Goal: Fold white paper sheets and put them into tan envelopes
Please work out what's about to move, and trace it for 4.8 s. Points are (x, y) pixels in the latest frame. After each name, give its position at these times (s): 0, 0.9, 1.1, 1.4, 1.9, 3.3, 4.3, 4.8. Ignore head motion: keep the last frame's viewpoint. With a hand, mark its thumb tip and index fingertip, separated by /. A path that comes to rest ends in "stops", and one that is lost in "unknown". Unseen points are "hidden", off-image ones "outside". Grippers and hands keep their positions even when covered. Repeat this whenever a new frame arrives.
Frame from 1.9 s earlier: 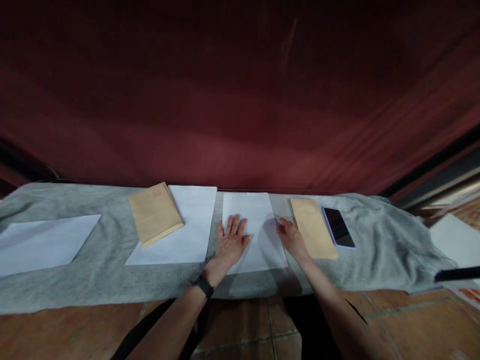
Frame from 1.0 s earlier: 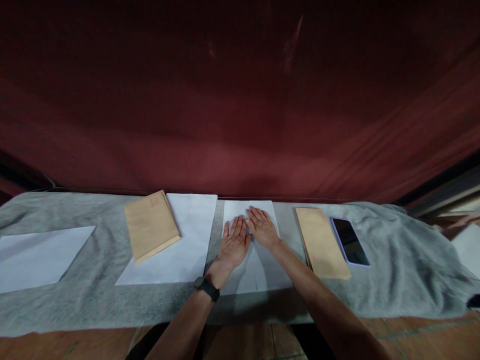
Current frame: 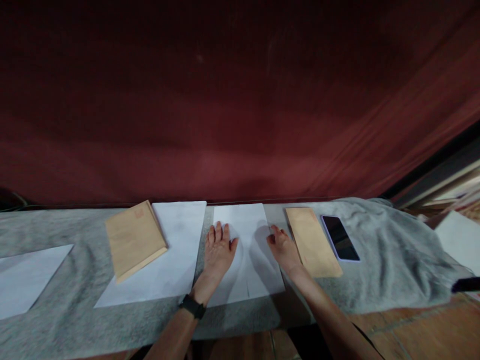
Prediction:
left hand: (233, 240)/(225, 227) (248, 241)/(247, 227) (243, 240)/(244, 226) (238, 240)/(234, 225) (224, 236)/(218, 224) (251, 261)/(248, 242) (254, 294)/(251, 265) (251, 314)/(256, 281)
right hand: (272, 238)/(270, 232) (262, 228)/(259, 223) (244, 231)/(242, 222) (247, 234)/(248, 220) (260, 228)/(262, 216) (258, 255)/(257, 236) (253, 278)/(248, 255) (259, 273)/(255, 252)

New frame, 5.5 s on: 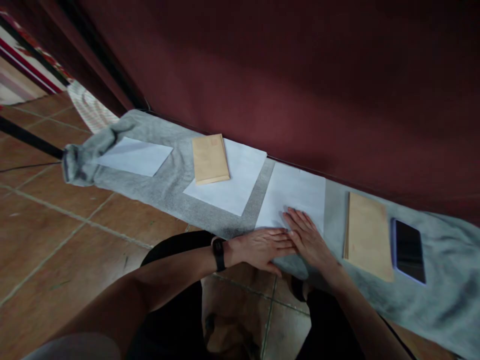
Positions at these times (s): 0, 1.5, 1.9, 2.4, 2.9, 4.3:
left hand: (281, 275)/(301, 256) (271, 204)/(270, 194) (275, 202)/(276, 189) (285, 228)/(291, 212) (285, 227)/(282, 204) (269, 201)/(264, 188)
right hand: (291, 232)/(284, 215) (313, 222)/(310, 208) (305, 221)/(304, 206) (288, 231)/(293, 212) (293, 229)/(305, 212) (322, 221)/(326, 210)

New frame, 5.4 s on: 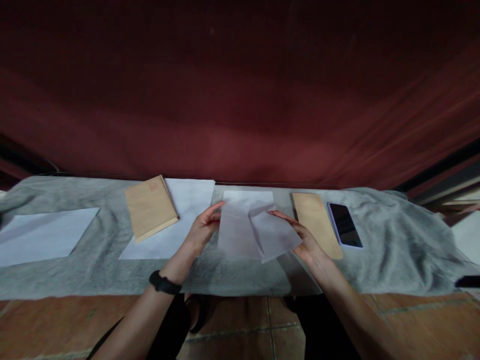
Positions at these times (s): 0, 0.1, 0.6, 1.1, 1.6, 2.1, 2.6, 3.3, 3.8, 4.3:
folded white paper sheet: (253, 225) (252, 224) (249, 209) (248, 207) (249, 217) stops
left hand: (225, 225)/(227, 207) (230, 227)/(232, 210) (230, 217)/(226, 224) (225, 219)/(222, 218) (223, 225)/(224, 217) (246, 237)/(252, 218) (242, 238)/(242, 218) (237, 234)/(222, 219) (248, 231)/(250, 214) (245, 226)/(246, 211)
right hand: (285, 228)/(274, 215) (284, 223)/(276, 214) (281, 218)/(279, 221) (277, 219)/(277, 217) (280, 223)/(275, 216) (245, 233)/(247, 217) (249, 238)/(254, 220) (263, 236)/(276, 220) (250, 227)/(251, 213) (250, 224)/(253, 212)

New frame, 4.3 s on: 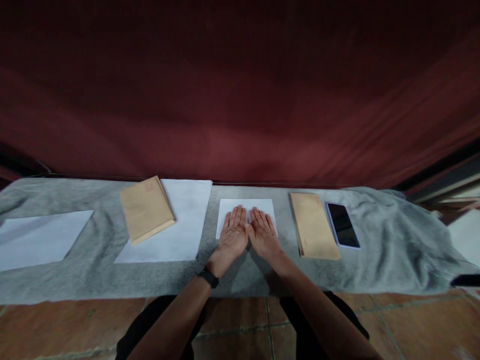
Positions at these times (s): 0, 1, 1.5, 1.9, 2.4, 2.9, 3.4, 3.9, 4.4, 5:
left hand: (243, 227)/(244, 211) (234, 220)/(223, 207) (245, 221)/(246, 205) (244, 219)/(246, 204) (243, 217)/(244, 204) (235, 214)/(229, 202) (228, 213)/(218, 205) (252, 217)/(248, 206) (254, 219)/(248, 207) (254, 220)/(249, 206)
right hand: (248, 225)/(251, 213) (263, 222)/(275, 211) (245, 215)/(246, 205) (246, 213)/(246, 204) (246, 213)/(246, 204) (244, 216)/(246, 204) (246, 215)/(246, 204) (252, 214)/(249, 205) (254, 214)/(258, 203) (269, 216)/(278, 205)

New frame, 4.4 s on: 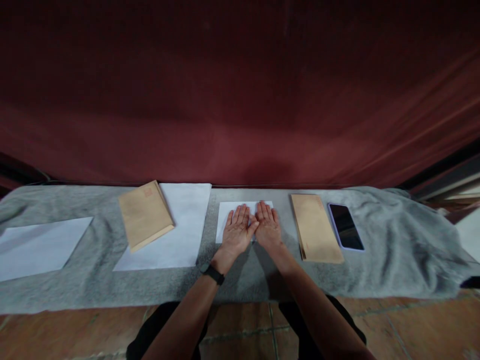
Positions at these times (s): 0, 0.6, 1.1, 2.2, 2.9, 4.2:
left hand: (254, 223)/(249, 210) (255, 223)/(249, 209) (252, 223)/(250, 210) (249, 223)/(248, 210) (244, 218)/(246, 209) (250, 227)/(245, 213)
right hand: (254, 217)/(258, 205) (270, 218)/(278, 207) (256, 214)/(254, 206) (254, 217)/(251, 208) (248, 223)/(245, 212) (248, 225)/(245, 213)

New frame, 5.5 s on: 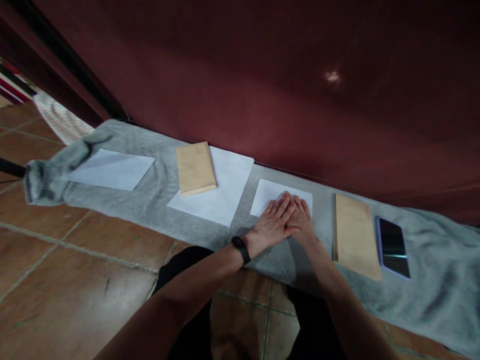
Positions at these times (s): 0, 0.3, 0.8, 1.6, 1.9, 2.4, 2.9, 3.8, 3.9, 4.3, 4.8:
folded white paper sheet: (282, 203) (282, 203) (282, 204) (280, 203) (284, 202) (299, 206) (297, 209) (291, 199) (286, 190) (281, 194) (280, 198)
left hand: (298, 232)/(294, 205) (297, 230)/(296, 203) (282, 208)/(277, 192) (262, 194)/(258, 181) (273, 184)/(268, 182) (288, 192)/(291, 199) (287, 210)/(287, 198) (278, 195)/(274, 195) (273, 192)/(268, 192) (268, 197)/(265, 195) (263, 198)/(265, 194)
right hand: (284, 215)/(281, 198) (284, 215)/(281, 198) (283, 209)/(281, 196) (283, 207)/(285, 195) (281, 208)/(282, 197) (310, 196)/(305, 190) (310, 204)/(310, 196) (314, 197)/(310, 188) (317, 197)/(313, 188) (292, 203)/(289, 191) (277, 210)/(278, 198)

